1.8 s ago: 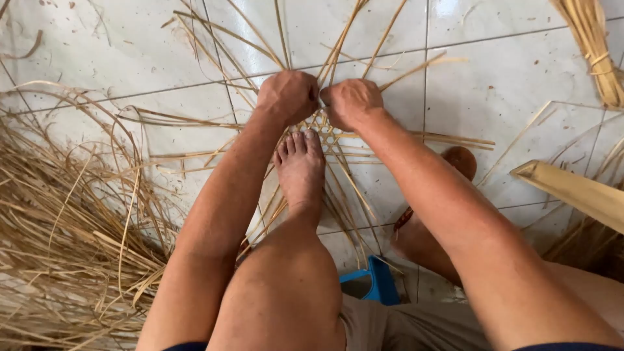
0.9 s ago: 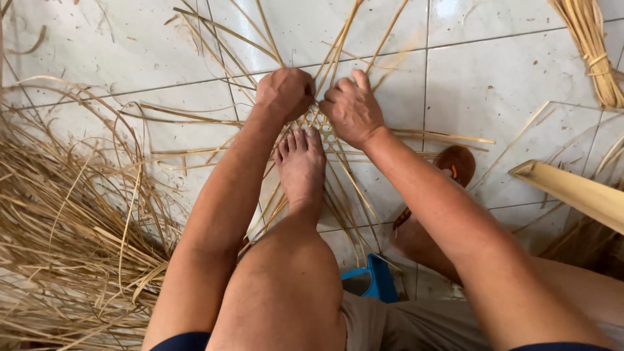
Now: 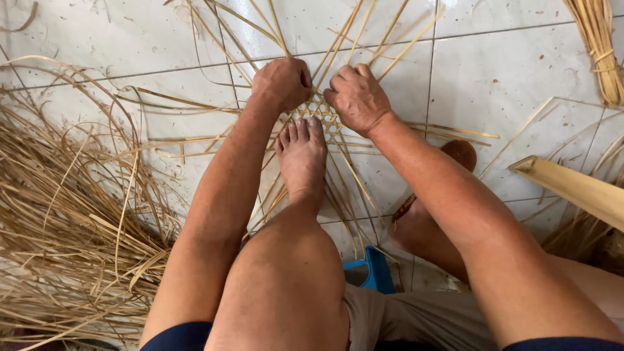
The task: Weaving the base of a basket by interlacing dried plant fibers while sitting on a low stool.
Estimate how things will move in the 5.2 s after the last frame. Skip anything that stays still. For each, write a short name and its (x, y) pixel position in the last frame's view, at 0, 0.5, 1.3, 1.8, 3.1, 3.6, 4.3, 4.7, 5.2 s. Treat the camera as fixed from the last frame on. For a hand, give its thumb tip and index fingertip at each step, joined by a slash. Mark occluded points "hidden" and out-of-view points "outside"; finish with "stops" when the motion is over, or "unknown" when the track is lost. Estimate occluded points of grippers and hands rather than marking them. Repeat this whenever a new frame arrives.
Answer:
woven basket base of dried fiber strips: (317, 111) (317, 112) (319, 111) (318, 111) (316, 112) (321, 112) (320, 112) (325, 114) (330, 117)
left hand: (306, 92)/(306, 87) (303, 87)/(305, 87) (304, 89)/(310, 89) (302, 90)/(309, 90) (306, 82)/(309, 89) (304, 87)/(308, 92) (303, 92)/(309, 94) (317, 86)/(318, 92) (314, 98)/(325, 92)
right hand: (339, 95)/(335, 98) (347, 114)/(327, 100) (352, 109)/(327, 103) (342, 92)/(342, 97) (338, 90)/(328, 89) (347, 97)/(336, 97) (357, 100)/(338, 95) (352, 90)/(340, 85) (345, 114)/(345, 108)

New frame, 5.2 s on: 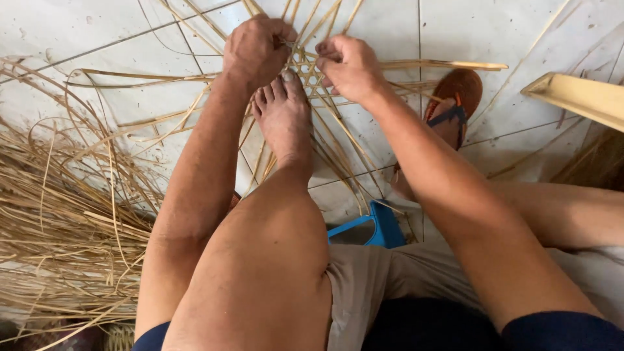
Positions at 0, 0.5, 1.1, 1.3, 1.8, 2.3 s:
left hand: (281, 49)/(292, 39) (284, 54)/(292, 54) (285, 46)/(295, 53) (286, 46)/(291, 59) stops
right hand: (318, 62)/(318, 55) (300, 49)/(311, 58) (307, 51)/(315, 57) (306, 53)/(309, 57) (304, 57)/(308, 59) (304, 51)/(303, 58)

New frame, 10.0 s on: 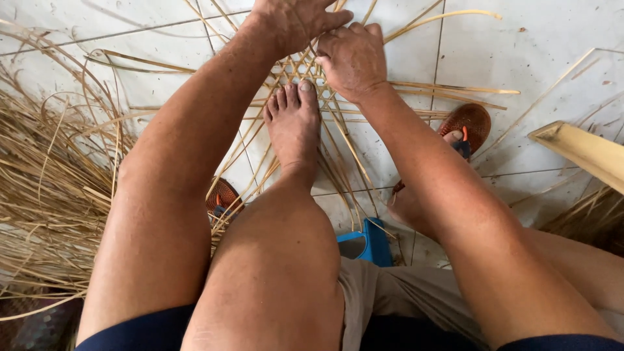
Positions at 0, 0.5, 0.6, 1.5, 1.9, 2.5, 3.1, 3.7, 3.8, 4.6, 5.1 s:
woven basket base of dried fiber strips: (302, 70) (305, 70) (306, 70) (305, 72) (303, 69) (302, 70) (312, 70) (307, 73) (309, 70) (322, 77) (308, 68)
left hand: (311, 35)/(347, 18) (325, 10)/(325, 18) (322, 16)/(319, 22) (330, 35)/(332, 14) unknown

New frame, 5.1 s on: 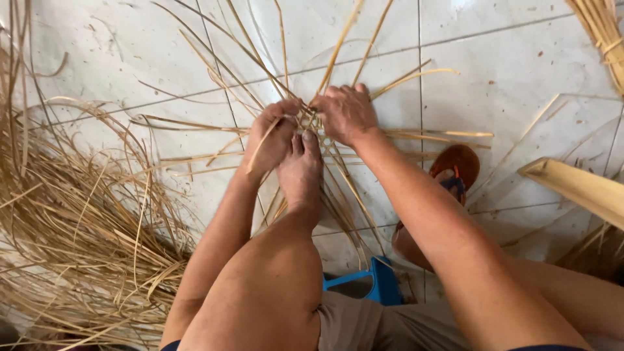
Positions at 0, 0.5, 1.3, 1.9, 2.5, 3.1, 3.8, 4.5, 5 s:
left hand: (292, 121)/(298, 102) (314, 114)/(316, 116) (291, 112)/(281, 113) (294, 110)/(296, 102) (298, 107)/(298, 109) (305, 106)/(296, 104) (300, 110)/(293, 106) (292, 104)/(292, 110) (300, 108)/(303, 106)
right hand: (319, 112)/(317, 111) (324, 111)/(329, 112) (318, 111)/(315, 106) (321, 114)/(320, 110) (333, 107)/(322, 111) (328, 104)/(317, 109) (307, 111)/(313, 100) (303, 108)/(305, 108) (306, 105)/(312, 104)

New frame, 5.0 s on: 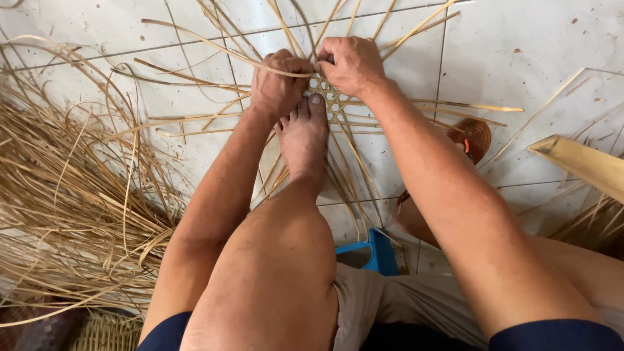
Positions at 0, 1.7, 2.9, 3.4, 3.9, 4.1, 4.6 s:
left hand: (308, 68)/(312, 67) (316, 71)/(310, 71) (293, 63)/(300, 67) (304, 66)/(290, 66) (307, 64)/(296, 62) (307, 71)/(302, 70) (306, 79)/(305, 78)
right hand: (314, 66)/(321, 65) (371, 10)/(356, 4) (324, 60)/(325, 56) (322, 68)/(331, 67) (322, 66)/(329, 62) (328, 60)/(332, 57) (327, 65)/(327, 60)

